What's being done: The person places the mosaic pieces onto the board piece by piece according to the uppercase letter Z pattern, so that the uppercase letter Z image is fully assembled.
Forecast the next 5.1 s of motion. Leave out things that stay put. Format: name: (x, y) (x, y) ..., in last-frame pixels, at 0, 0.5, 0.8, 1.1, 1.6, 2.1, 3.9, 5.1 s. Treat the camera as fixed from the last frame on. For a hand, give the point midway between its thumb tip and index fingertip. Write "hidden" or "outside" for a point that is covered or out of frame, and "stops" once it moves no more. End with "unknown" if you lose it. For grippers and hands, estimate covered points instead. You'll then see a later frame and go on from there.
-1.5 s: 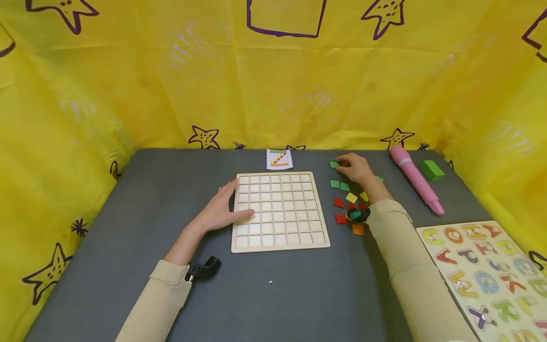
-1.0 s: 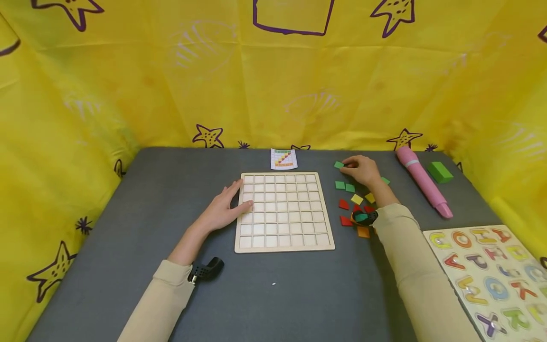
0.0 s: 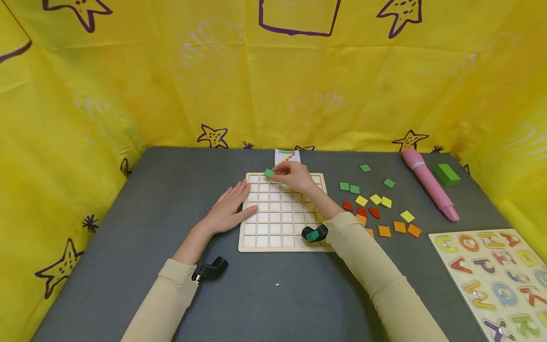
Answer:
green square tile: (366, 168) (366, 168) (366, 168) (366, 168) (366, 168) (364, 168) (292, 173) (275, 179)
right hand: (269, 175) (263, 177) (265, 176) (276, 169) (331, 160) (364, 166) (292, 175) (279, 177)

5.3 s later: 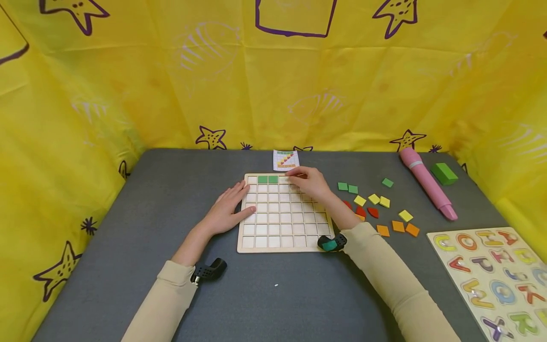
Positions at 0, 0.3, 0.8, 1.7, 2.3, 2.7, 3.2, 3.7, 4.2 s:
green square tile: (343, 186) (343, 186) (343, 185) (321, 180) (287, 177) stops
right hand: (285, 177) (300, 178) (337, 185) (321, 183) (286, 179) (282, 178) (286, 176) (315, 177) (348, 187)

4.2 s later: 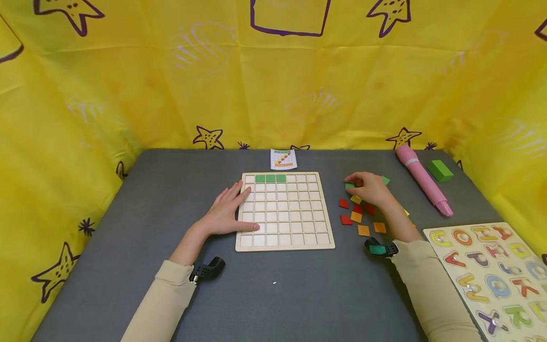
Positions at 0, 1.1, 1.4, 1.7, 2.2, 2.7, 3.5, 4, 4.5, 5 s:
green square tile: (350, 185) (320, 177) (298, 177) (291, 179) stops
green square tile: (385, 180) (385, 180) (385, 180) (385, 180) (385, 180) (385, 180) (382, 179) (370, 177) (331, 175) (305, 177)
right hand: (344, 186) (317, 179) (297, 179) (290, 179) (291, 178) (317, 172) (378, 178) (370, 176) (330, 175) (302, 177)

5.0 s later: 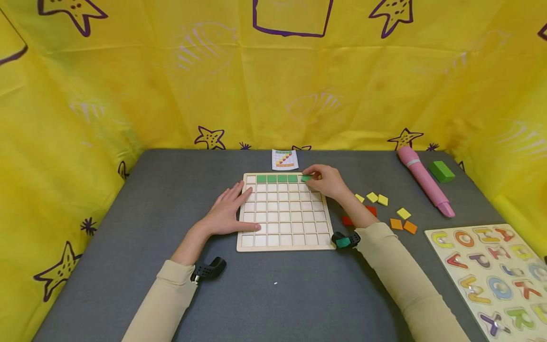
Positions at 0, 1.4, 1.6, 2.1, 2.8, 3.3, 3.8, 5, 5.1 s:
red quarter-circle tile: hidden (344, 204) (342, 204) (337, 201) (334, 196) (312, 187) (304, 185) stops
yellow square tile: (360, 198) (360, 198) (360, 198) (360, 198) (360, 198) (360, 198) (360, 198) (353, 194) (347, 194)
right hand: (303, 178) (344, 204) (342, 204) (336, 203) (331, 198) (309, 189) (303, 184) (348, 194) (345, 194)

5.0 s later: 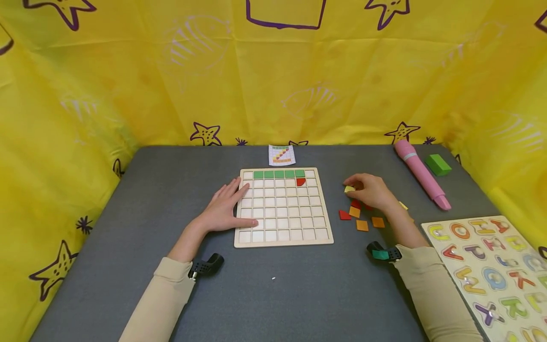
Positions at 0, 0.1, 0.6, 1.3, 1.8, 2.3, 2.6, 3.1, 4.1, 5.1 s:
yellow square tile: (350, 189) (343, 189) (339, 189) (300, 181) (290, 182) stops
red quarter-circle tile: (344, 216) (344, 216) (344, 216) (344, 216) (344, 216) (344, 216) (344, 216) (343, 215) (339, 206) (295, 191)
right hand: (345, 189) (342, 189) (339, 189) (301, 182) (291, 183) (293, 181) (309, 182) (341, 213) (336, 209) (292, 192)

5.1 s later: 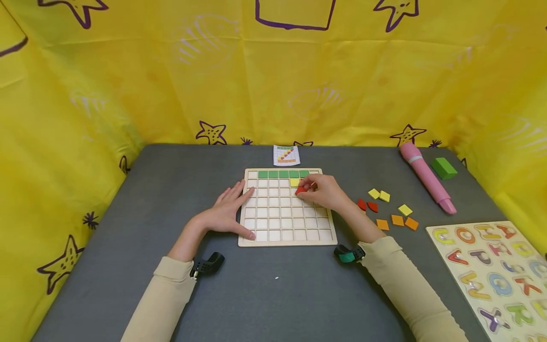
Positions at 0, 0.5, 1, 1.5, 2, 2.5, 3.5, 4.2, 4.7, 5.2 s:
yellow square tile: (373, 193) (373, 193) (373, 193) (372, 191) (355, 189) (332, 189) (285, 192) stops
right hand: (297, 193) (293, 190) (320, 184) (368, 191) (352, 190) (331, 189) (283, 193) (293, 187) (316, 188) (354, 190)

